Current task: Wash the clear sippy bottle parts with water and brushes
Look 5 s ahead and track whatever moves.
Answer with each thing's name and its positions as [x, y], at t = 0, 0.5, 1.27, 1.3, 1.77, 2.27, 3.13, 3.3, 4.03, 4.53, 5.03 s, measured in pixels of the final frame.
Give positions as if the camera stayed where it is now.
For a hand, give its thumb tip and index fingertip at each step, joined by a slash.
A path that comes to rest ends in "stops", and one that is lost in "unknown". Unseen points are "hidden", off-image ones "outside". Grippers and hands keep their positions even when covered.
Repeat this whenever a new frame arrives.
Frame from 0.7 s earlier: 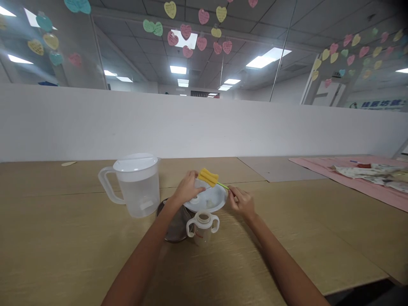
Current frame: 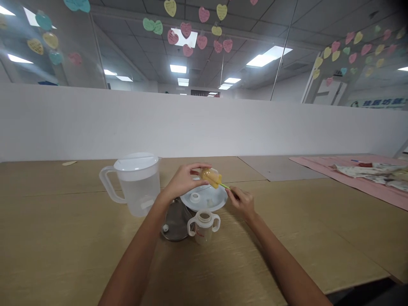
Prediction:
yellow sponge brush with green handle: [219, 183] [223, 181] [217, 186] [217, 186] [208, 191] [214, 184] [215, 182] [215, 182] [215, 182] [217, 185] [215, 189]
clear dome cap: [207, 174] [210, 173] [203, 177] [202, 177] [191, 183] [170, 205] [175, 204] stops
white screw collar ring: [195, 197] [195, 197] [195, 197] [195, 197] [195, 197] [195, 197] [195, 197] [195, 197] [200, 183] [202, 178] [205, 182]
left hand: [209, 184]/[211, 169] [207, 184]/[209, 167] [200, 183]/[204, 169] [200, 184]/[204, 170] [195, 189]/[199, 176] [173, 205]/[173, 200] [185, 197]/[189, 189] [191, 194]/[194, 193] [199, 184]/[200, 171] [202, 182]/[203, 168] [204, 190]/[209, 176]
right hand: [228, 191]/[228, 193] [230, 190]/[230, 192] [229, 195]/[230, 197] [228, 194]/[229, 196] [222, 198]/[223, 199] [227, 192]/[230, 195] [227, 191]/[230, 194] [228, 191]/[230, 194] [227, 191]/[230, 194] [226, 193]/[228, 196] [226, 197]/[226, 198]

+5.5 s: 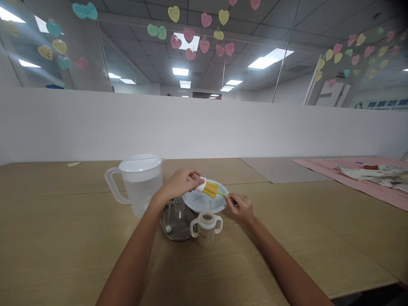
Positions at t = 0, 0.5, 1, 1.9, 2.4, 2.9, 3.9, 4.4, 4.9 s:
yellow sponge brush with green handle: [215, 191] [214, 188] [214, 188] [218, 181] [218, 181] [218, 181] [218, 182] [216, 186] [219, 184]
white screw collar ring: [201, 184] [178, 209] [180, 219] [209, 197] [206, 199] [207, 201] [203, 203] stops
clear silicone nipple: [213, 204] [213, 204] [213, 204] hidden hidden hidden [203, 178] [192, 173] [178, 214]
left hand: [204, 180]/[202, 178] [183, 209]/[187, 201] [189, 219]/[184, 215] [211, 200]/[215, 195] [204, 200]/[210, 198] [205, 202]/[212, 196] [201, 177]/[203, 176] [191, 172]/[189, 174] [176, 215]/[178, 212]
right hand: [227, 198]/[228, 200] [227, 196]/[229, 198] [227, 196]/[230, 198] [229, 191]/[232, 196] [230, 190]/[233, 195] [229, 190]/[233, 195] [229, 192]/[231, 197] stops

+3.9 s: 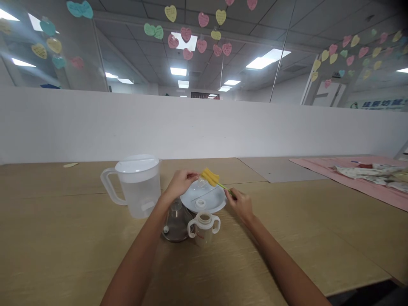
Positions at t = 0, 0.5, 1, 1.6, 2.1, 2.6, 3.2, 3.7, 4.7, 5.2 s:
yellow sponge brush with green handle: [216, 182] [214, 186] [217, 184] [217, 184] [222, 179] [218, 184] [217, 185] [221, 182] [221, 181] [240, 170]
clear sippy bottle with white handles: [204, 229] [204, 229] [204, 229] [204, 229] [204, 229] [204, 229] [204, 229] [204, 229] [212, 234] [207, 168]
white screw collar ring: [201, 203] [201, 203] [201, 203] [203, 199] [207, 177] [208, 174] [203, 175] [170, 210] [175, 215] [178, 217]
clear silicone nipple: [201, 178] [189, 173] [176, 215] [176, 216] [177, 217] [177, 217] [177, 217] [177, 217] hidden hidden
left hand: [198, 177]/[201, 176] [189, 172]/[187, 175] [174, 216]/[175, 213] [206, 202]/[201, 202] [205, 183]/[205, 180] [206, 179]/[206, 175] [206, 180]/[201, 180] [176, 213]/[174, 206] [213, 245]/[216, 225] [210, 174]/[201, 159]
right hand: [227, 192]/[229, 197] [226, 194]/[229, 197] [228, 193]/[230, 196] [228, 193]/[231, 197] [231, 190]/[233, 195] [228, 192]/[231, 197] [229, 195]/[230, 197] [232, 192]/[234, 196] [232, 192]/[234, 195] [243, 189]/[239, 183]

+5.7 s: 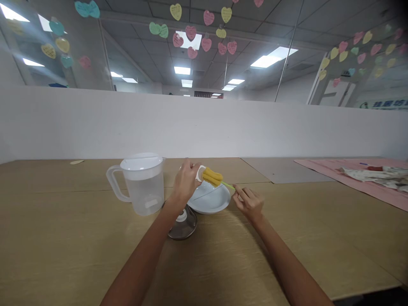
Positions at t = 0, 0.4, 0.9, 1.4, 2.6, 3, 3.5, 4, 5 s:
yellow sponge brush with green handle: [220, 181] [215, 192] [241, 182] [234, 200] [231, 200] [235, 207] stops
clear sippy bottle with white handles: [196, 174] [201, 184] [205, 177] [231, 234] [221, 231] [221, 231] [222, 231] [216, 228] [211, 223]
weighted straw with round disc: [169, 219] [169, 219] [169, 219] [169, 219] hidden [176, 185] [192, 178] [193, 179] [192, 172]
left hand: [198, 180]/[202, 167] [203, 187]/[211, 182] [214, 185]/[208, 167] [244, 243]/[246, 199] unknown
right hand: [238, 193]/[233, 187] [226, 198]/[223, 194] [245, 192]/[246, 193] [232, 204]/[237, 207] [235, 195]/[236, 200] [231, 191]/[235, 202] [242, 234]/[236, 224] [233, 228]/[230, 226] [222, 183]/[225, 185]

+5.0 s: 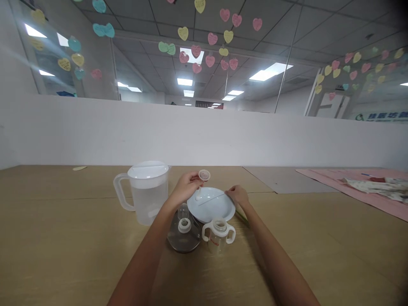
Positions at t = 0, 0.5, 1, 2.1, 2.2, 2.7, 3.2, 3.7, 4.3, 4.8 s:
weighted straw with round disc: [201, 181] [200, 180] [211, 185] [215, 179] [214, 178] [228, 181] [203, 177] [209, 177] [218, 185] [220, 207]
thin wire straw brush: [214, 198] [212, 193] [236, 174] [226, 173] [225, 172] [263, 177] [232, 182] [216, 194] [213, 201] [210, 209]
left hand: [204, 182]/[208, 179] [202, 179]/[206, 178] [212, 186]/[215, 186] [216, 178]/[221, 181] [215, 178]/[221, 180] [226, 182]/[233, 188] [202, 171]/[206, 169] [209, 177]/[208, 176] [216, 198]/[217, 192] [218, 241]/[214, 218]
right hand: [227, 192]/[230, 195] [210, 180]/[209, 188] [242, 166]/[235, 178] [220, 172]/[212, 166] [219, 172]/[211, 167] [264, 173]/[247, 176] [236, 169]/[231, 175] [218, 178]/[216, 176] [217, 182]/[214, 183] [220, 209]/[221, 210]

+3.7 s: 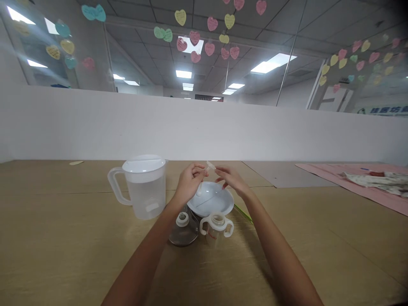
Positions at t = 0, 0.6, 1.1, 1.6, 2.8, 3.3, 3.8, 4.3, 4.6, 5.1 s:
white screw collar ring: [182, 219] [182, 219] [182, 219] [182, 219] hidden [186, 217] [195, 207] [194, 201] [194, 199] [209, 189]
clear silicone nipple: hidden hidden hidden hidden hidden hidden [193, 206] [193, 201] [192, 199] [206, 183]
weighted straw with round disc: [207, 171] [216, 179] [217, 201] [218, 186] [216, 220] stops
thin wire straw brush: [214, 188] [211, 195] [207, 203] [207, 203] [207, 203] [207, 203] hidden hidden hidden hidden
left hand: [206, 171]/[205, 169] [213, 192]/[214, 186] [215, 234]/[212, 211] [214, 234]/[214, 216] [195, 220]/[196, 210] [180, 212]/[186, 206] [186, 218]/[193, 214] [190, 216]/[197, 214] [191, 214]/[197, 218] [206, 227]/[202, 207]
right hand: [216, 171]/[214, 169] [215, 176]/[212, 177] [218, 203]/[219, 204] [210, 178]/[210, 182] [227, 207]/[215, 207] [223, 202]/[216, 195] [195, 220]/[181, 199] [196, 203]/[187, 199] [198, 201]/[187, 196] [201, 199]/[206, 193]

